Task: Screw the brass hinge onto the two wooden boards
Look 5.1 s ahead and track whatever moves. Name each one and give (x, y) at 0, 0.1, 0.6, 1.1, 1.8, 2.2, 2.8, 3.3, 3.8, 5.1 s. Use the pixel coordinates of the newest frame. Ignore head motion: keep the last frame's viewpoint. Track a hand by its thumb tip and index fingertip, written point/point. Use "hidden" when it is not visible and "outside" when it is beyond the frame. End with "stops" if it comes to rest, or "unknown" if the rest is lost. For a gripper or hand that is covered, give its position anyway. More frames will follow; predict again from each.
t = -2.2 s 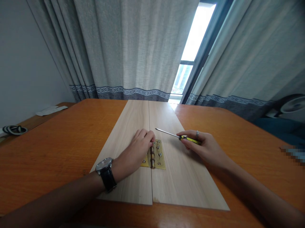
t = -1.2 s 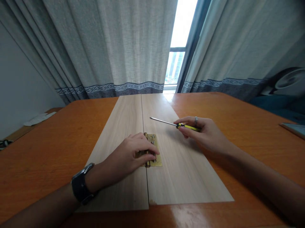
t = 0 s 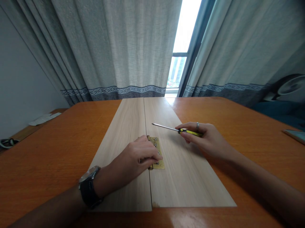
yellow and black screwdriver: (179, 130) (179, 130) (181, 128) (207, 160) (204, 166) (210, 158) (146, 121) (199, 130) (179, 141) (160, 142)
small silver screw: (158, 162) (158, 162) (158, 162) (158, 161) (157, 162) (157, 162) hidden hidden (156, 162) (150, 167)
left hand: (159, 159)/(161, 166) (158, 158)/(160, 166) (158, 159)/(160, 166) (157, 161)/(162, 163) (158, 161)/(161, 166) (158, 162)/(160, 164) (158, 163)/(160, 167) (156, 161)/(160, 163) (156, 163)/(161, 154) (161, 158)/(162, 156)
right hand: (180, 133)/(176, 130) (180, 133)/(176, 130) (182, 131)/(178, 127) (210, 164)/(198, 155) (208, 171)/(195, 161) (216, 169)/(200, 158) (149, 126)/(145, 123) (201, 135)/(202, 129) (183, 146)/(181, 143) (156, 149)/(152, 134)

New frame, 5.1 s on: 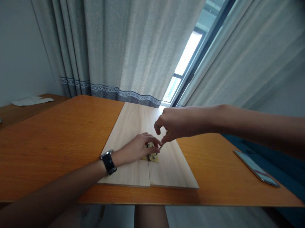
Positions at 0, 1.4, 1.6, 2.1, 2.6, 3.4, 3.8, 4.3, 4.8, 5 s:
yellow and black screwdriver: (164, 141) (165, 140) (167, 141) (166, 140) (172, 140) (166, 143) (168, 146) (168, 141) (170, 144) (171, 147)
small silver screw: (155, 156) (157, 157) (157, 157) (161, 160) (164, 165) (160, 166) stops
left hand: (161, 152)/(161, 152) (163, 151)/(164, 154) (163, 151)/(164, 155) (166, 149)/(167, 153) (177, 141)/(175, 142) (180, 146)/(171, 133) (179, 148)/(176, 136) (185, 146)/(176, 135) (185, 148)/(178, 141) (185, 152)/(183, 142)
right hand: (162, 144)/(158, 135) (168, 135)/(167, 129) (174, 132)/(165, 129) (174, 134)/(167, 131) (174, 137)/(167, 134) (173, 131)/(174, 132) (169, 134)/(174, 135) (170, 133)/(168, 133) (176, 138)/(176, 136) (171, 143)/(179, 137)

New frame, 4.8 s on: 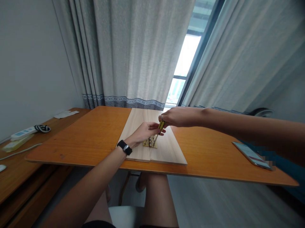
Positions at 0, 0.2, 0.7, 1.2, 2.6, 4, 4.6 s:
yellow and black screwdriver: (159, 130) (160, 133) (157, 131) (155, 134) (157, 134) (155, 139) (155, 138)
left hand: (165, 131)/(165, 129) (166, 133)/(167, 129) (166, 132)/(163, 127) (163, 130)/(160, 129) (164, 131)/(160, 131) (162, 138)/(159, 140) (159, 135)/(160, 137)
right hand: (163, 127)/(164, 126) (160, 130)/(166, 127) (159, 127)/(161, 125) (154, 126)/(159, 124) (152, 124)/(160, 126) (152, 132)/(156, 130) (154, 128)/(157, 129)

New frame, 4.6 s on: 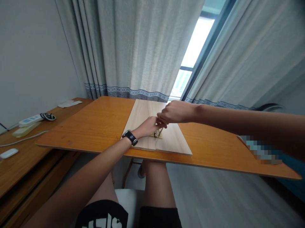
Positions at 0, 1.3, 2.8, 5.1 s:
yellow and black screwdriver: (162, 128) (166, 117) (188, 122) (188, 122)
light wooden board: (139, 120) (139, 120) (139, 120) (147, 122)
light wooden board: (170, 127) (170, 127) (170, 127) (155, 123)
left hand: (166, 125)/(167, 128) (134, 117)/(138, 118) (132, 114)/(134, 114) (151, 101)/(148, 93)
right hand: (161, 118)/(164, 119) (161, 111)/(167, 110) (173, 127)/(178, 134) (147, 106)/(153, 96)

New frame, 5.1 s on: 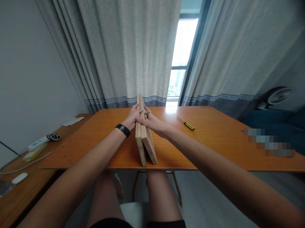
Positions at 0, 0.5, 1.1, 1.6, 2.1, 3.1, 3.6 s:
light wooden board: (140, 131) (139, 131) (133, 134) (131, 135) (131, 135) (136, 133) (144, 130)
light wooden board: (148, 131) (151, 129) (163, 130) (162, 133) (162, 133) (154, 127) (152, 130)
left hand: (143, 110)/(140, 102) (139, 111)/(136, 104) (125, 123)/(122, 113) (121, 130)/(119, 124) (121, 128)/(116, 123) (130, 122)/(127, 108) (144, 115)/(140, 102)
right hand: (134, 117)/(143, 105) (147, 119)/(150, 108) (171, 126)/(170, 119) (172, 135)/(174, 129) (172, 136)/(177, 128) (159, 122)/(158, 110) (145, 122)/(143, 109)

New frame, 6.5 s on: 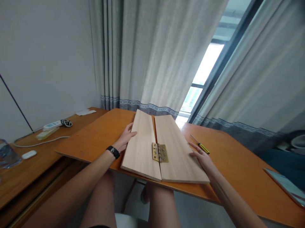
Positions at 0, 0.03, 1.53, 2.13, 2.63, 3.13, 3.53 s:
yellow and black screwdriver: (200, 144) (200, 144) (201, 145) (190, 153) (218, 155) (239, 164) (250, 169)
left hand: (138, 133)/(134, 124) (138, 133)/(134, 124) (138, 143)/(136, 137) (139, 144)/(138, 134) (168, 144)/(166, 132) (185, 150)/(180, 136) (193, 152)/(187, 136)
right hand: (189, 153)/(188, 144) (189, 154)/(188, 145) (202, 149)/(199, 147) (190, 158)/(187, 155) (218, 161)/(214, 158) (238, 170)/(235, 165) (248, 173)/(246, 169)

